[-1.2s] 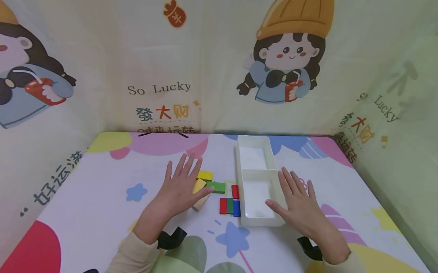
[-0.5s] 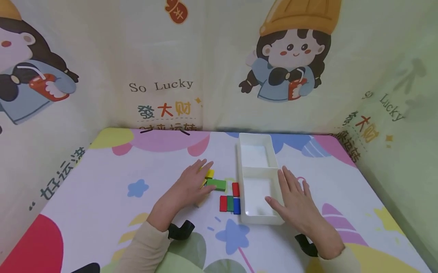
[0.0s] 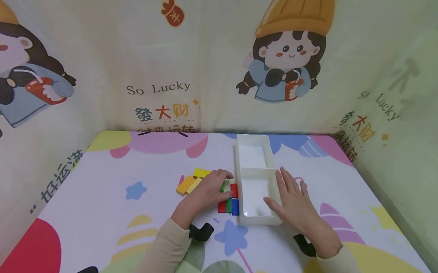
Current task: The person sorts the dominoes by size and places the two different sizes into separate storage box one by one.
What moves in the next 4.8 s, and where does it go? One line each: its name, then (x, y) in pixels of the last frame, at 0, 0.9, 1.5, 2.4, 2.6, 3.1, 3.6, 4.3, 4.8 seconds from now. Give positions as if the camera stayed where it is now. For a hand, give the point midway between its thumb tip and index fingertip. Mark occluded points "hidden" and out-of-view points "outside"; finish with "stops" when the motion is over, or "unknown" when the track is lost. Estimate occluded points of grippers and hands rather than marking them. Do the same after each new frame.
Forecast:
small red domino: (234, 190) (233, 187) (230, 182) (242, 176) (244, 177) (254, 177) (261, 178) (266, 182) (268, 183)
left hand: (232, 187) (237, 189) (233, 183) (246, 179) (248, 180) (258, 180) (265, 181) (270, 186) (273, 184)

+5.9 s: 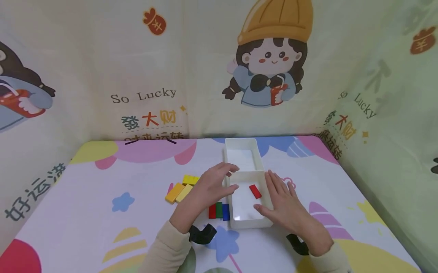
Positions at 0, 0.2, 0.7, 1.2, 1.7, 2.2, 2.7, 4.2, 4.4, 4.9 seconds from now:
small blue domino: (226, 212) (226, 212) (226, 212) (226, 212) (226, 212) (223, 208) (220, 205) (221, 189) (226, 186) (238, 184)
left hand: (238, 180) (230, 182) (223, 192) (226, 205) (224, 210) (225, 210) (222, 208) (221, 193) (226, 190) (238, 187)

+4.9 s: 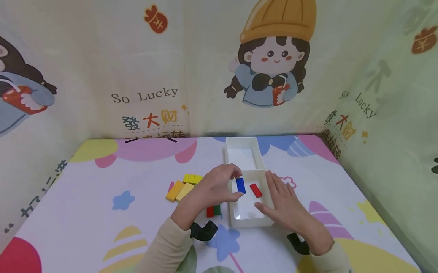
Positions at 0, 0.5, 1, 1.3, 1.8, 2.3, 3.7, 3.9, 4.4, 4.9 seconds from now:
small blue domino: (241, 185) (250, 189) (251, 189) (252, 191) stops
left hand: (241, 187) (251, 190) (253, 191) (253, 192) (254, 190) (259, 189) (221, 198) (219, 205) (217, 210) (215, 206)

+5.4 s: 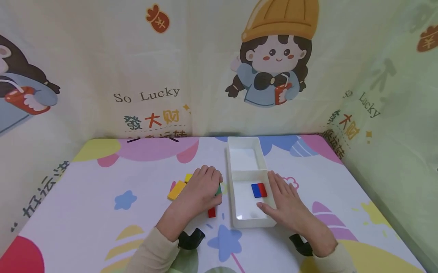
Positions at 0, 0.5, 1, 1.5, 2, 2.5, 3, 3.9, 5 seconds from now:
small dark green domino: (219, 190) (229, 184) (248, 189) hidden hidden hidden hidden (248, 190) (248, 190)
left hand: (218, 190) (229, 183) (249, 186) (253, 190) (255, 192) (256, 191) (255, 188) (243, 183) (205, 187)

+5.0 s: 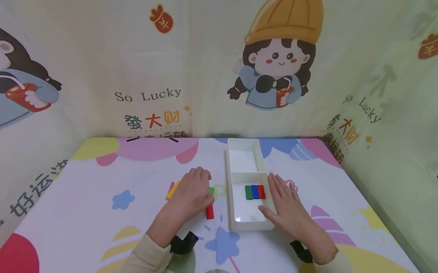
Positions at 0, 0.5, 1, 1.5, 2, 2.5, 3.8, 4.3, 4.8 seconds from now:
small red domino: (209, 212) hidden hidden hidden hidden (217, 213) (230, 192) (237, 189) (247, 194)
left hand: (206, 189) (214, 202) (215, 209) (213, 213) (212, 215) (215, 214) (231, 191) (238, 190) (248, 193)

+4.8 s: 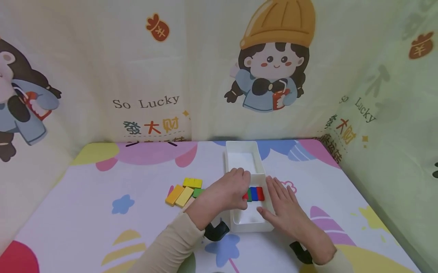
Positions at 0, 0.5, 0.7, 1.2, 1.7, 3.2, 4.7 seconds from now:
left hand: (246, 195) (248, 197) (248, 197) (247, 198) (249, 195) (222, 187) (203, 195)

